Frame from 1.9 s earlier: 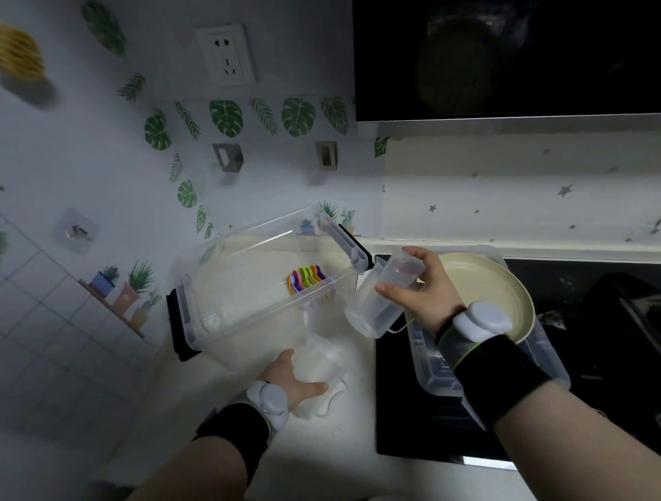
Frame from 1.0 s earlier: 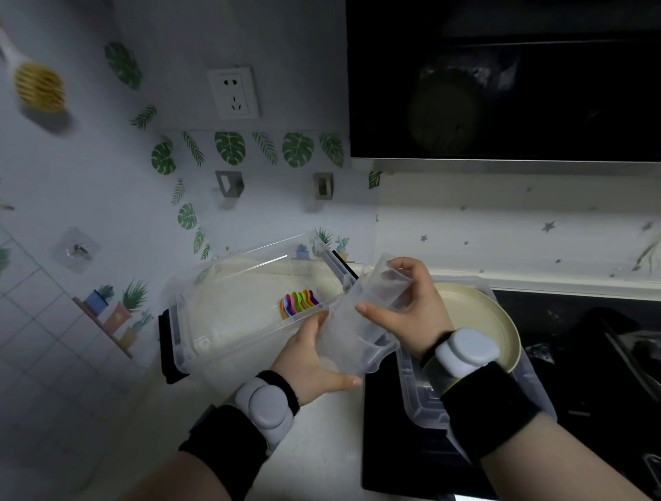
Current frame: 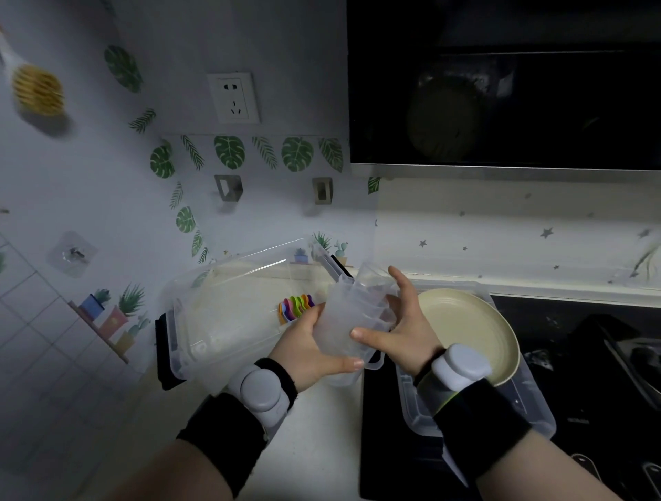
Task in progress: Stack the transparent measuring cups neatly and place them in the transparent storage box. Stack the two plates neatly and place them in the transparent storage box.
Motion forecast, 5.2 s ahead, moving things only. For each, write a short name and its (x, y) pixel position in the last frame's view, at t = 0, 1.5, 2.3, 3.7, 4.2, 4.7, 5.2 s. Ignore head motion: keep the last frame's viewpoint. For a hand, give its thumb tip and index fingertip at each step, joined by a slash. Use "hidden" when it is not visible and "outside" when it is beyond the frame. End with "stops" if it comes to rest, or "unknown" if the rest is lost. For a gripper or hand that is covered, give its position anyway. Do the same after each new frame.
narrow transparent measuring cup: (362, 307) (231, 309) hidden hidden hidden hidden hidden
wide transparent measuring cup: (348, 331) (233, 327) (237, 341) hidden hidden hidden hidden
beige plate: (465, 333) (465, 333) (465, 333) (465, 333) (449, 337) (457, 314) (401, 287)
left hand: (365, 368)/(346, 311) (192, 298)/(188, 271) (204, 291)/(188, 271) (406, 326)/(399, 306) (412, 333)/(402, 315) (434, 307)/(418, 310) (377, 292)/(384, 278)
right hand: (351, 338)/(383, 269) (209, 316)/(233, 295) (209, 331)/(235, 307) (496, 359)/(529, 360) (497, 370)/(493, 374) (518, 354)/(509, 340) (481, 323)/(472, 323)

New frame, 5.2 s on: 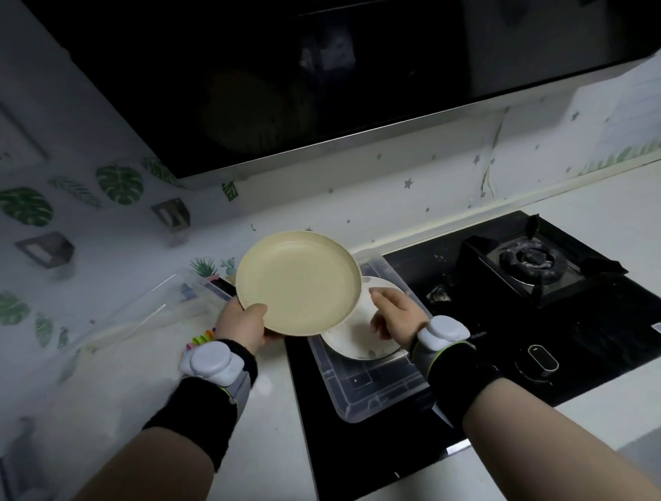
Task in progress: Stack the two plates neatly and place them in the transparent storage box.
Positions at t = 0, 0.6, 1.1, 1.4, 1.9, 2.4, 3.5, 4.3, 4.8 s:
beige plate: (299, 283) (266, 289) (248, 290) (260, 322) (238, 370) (198, 365) (120, 349) (190, 361) (194, 364)
white plate with blue flowers: (362, 320) (364, 318) (373, 278) (324, 283) (216, 382) (159, 402) (75, 351) (167, 351) (178, 356)
left hand: (263, 306)/(265, 289) (233, 320)/(232, 295) (210, 313)/(211, 298) (199, 311)/(215, 321) (156, 355)/(184, 381) (129, 419)/(134, 401) (49, 374)/(58, 355) (137, 373)/(146, 369) (149, 377)/(150, 381)
right hand: (372, 293)/(367, 294) (404, 324)/(404, 321) (421, 296)/(414, 292) (379, 288)/(359, 279) (289, 308)/(266, 316) (235, 324)/(223, 285) (147, 277)/(163, 270) (172, 293)/(182, 273) (171, 293)/(183, 273)

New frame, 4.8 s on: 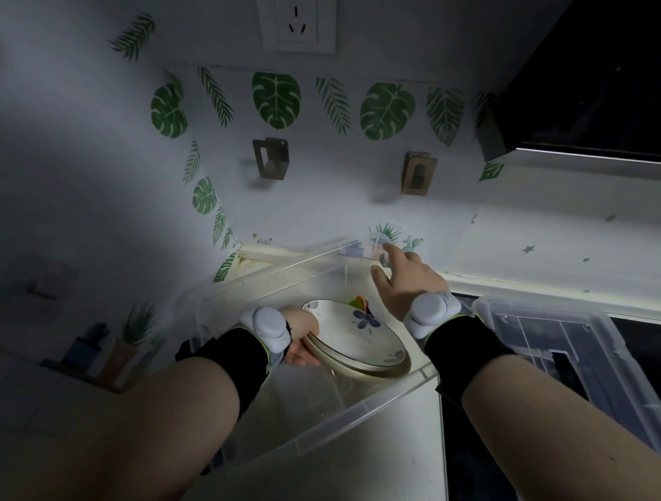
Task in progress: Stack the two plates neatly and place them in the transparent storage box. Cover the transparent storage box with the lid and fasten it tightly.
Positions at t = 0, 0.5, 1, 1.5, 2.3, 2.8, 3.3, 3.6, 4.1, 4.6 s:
beige plate: (354, 344) (349, 349) (341, 347) (341, 347) (341, 347) (341, 347) hidden hidden hidden hidden
white plate with blue flowers: (353, 335) (351, 341) (348, 349) stops
transparent lid with black handle: (563, 372) (563, 372) (563, 372) (563, 372) (536, 391) (551, 382) (546, 396) (512, 373) (493, 325) (426, 302)
left hand: (312, 336)/(316, 346) (315, 315)/(294, 335) (357, 288)/(352, 294) (505, 386)/(519, 405) (558, 477)/(513, 466) (568, 450)/(557, 434) (555, 427)/(561, 419) (497, 351)/(549, 399) (457, 386)/(466, 392) (387, 394)/(343, 354)
right hand: (374, 263)/(385, 242) (375, 265)/(387, 244) (409, 271)/(413, 239) (499, 394)/(491, 349) outside outside outside outside outside/(614, 392) (577, 365)/(571, 366)

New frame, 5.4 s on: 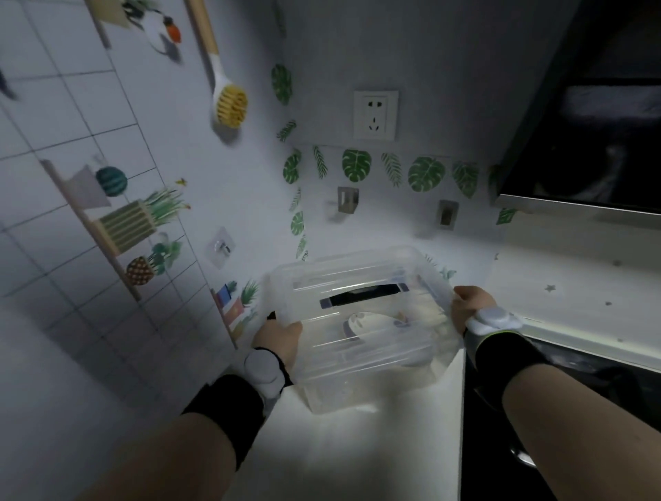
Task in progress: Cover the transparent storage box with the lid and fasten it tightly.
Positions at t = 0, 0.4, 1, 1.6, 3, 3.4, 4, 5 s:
transparent lid with black handle: (364, 308) (365, 307) (368, 309) (375, 322) (375, 321) (374, 321) (374, 321) (362, 300)
transparent storage box with black latches: (362, 346) (362, 346) (365, 345) (373, 354) (375, 352) (375, 351) (374, 351) (362, 331)
left hand: (301, 319)/(289, 323) (298, 324)/(281, 310) (299, 324)/(290, 330) (306, 316)/(294, 331) (298, 311)/(288, 321) (297, 313)/(291, 323) (298, 315)/(292, 326) (287, 306)/(286, 307)
right hand: (450, 299)/(453, 291) (447, 295)/(451, 295) (453, 305)/(452, 298) (454, 323)/(473, 351) (444, 313)/(466, 338) (446, 313)/(471, 339) (452, 314)/(479, 314) (439, 301)/(446, 304)

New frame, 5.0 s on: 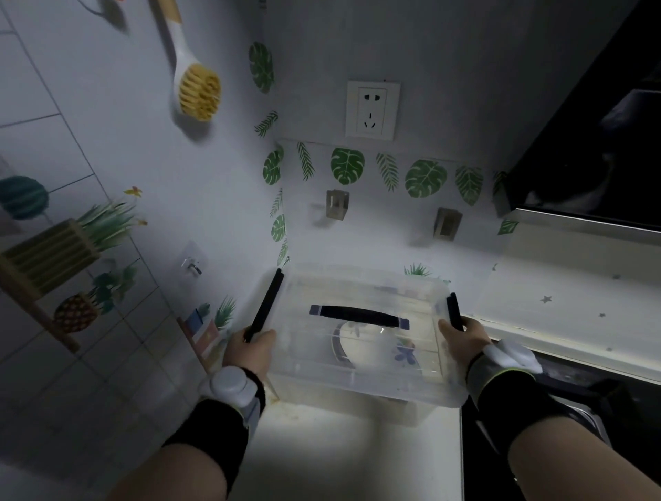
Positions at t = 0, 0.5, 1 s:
transparent lid with black handle: (360, 329) (346, 293) (343, 286)
transparent storage box with black latches: (356, 356) (342, 316) (338, 310)
right hand: (439, 320)/(445, 322) (415, 287)/(420, 294) (412, 284)/(418, 295)

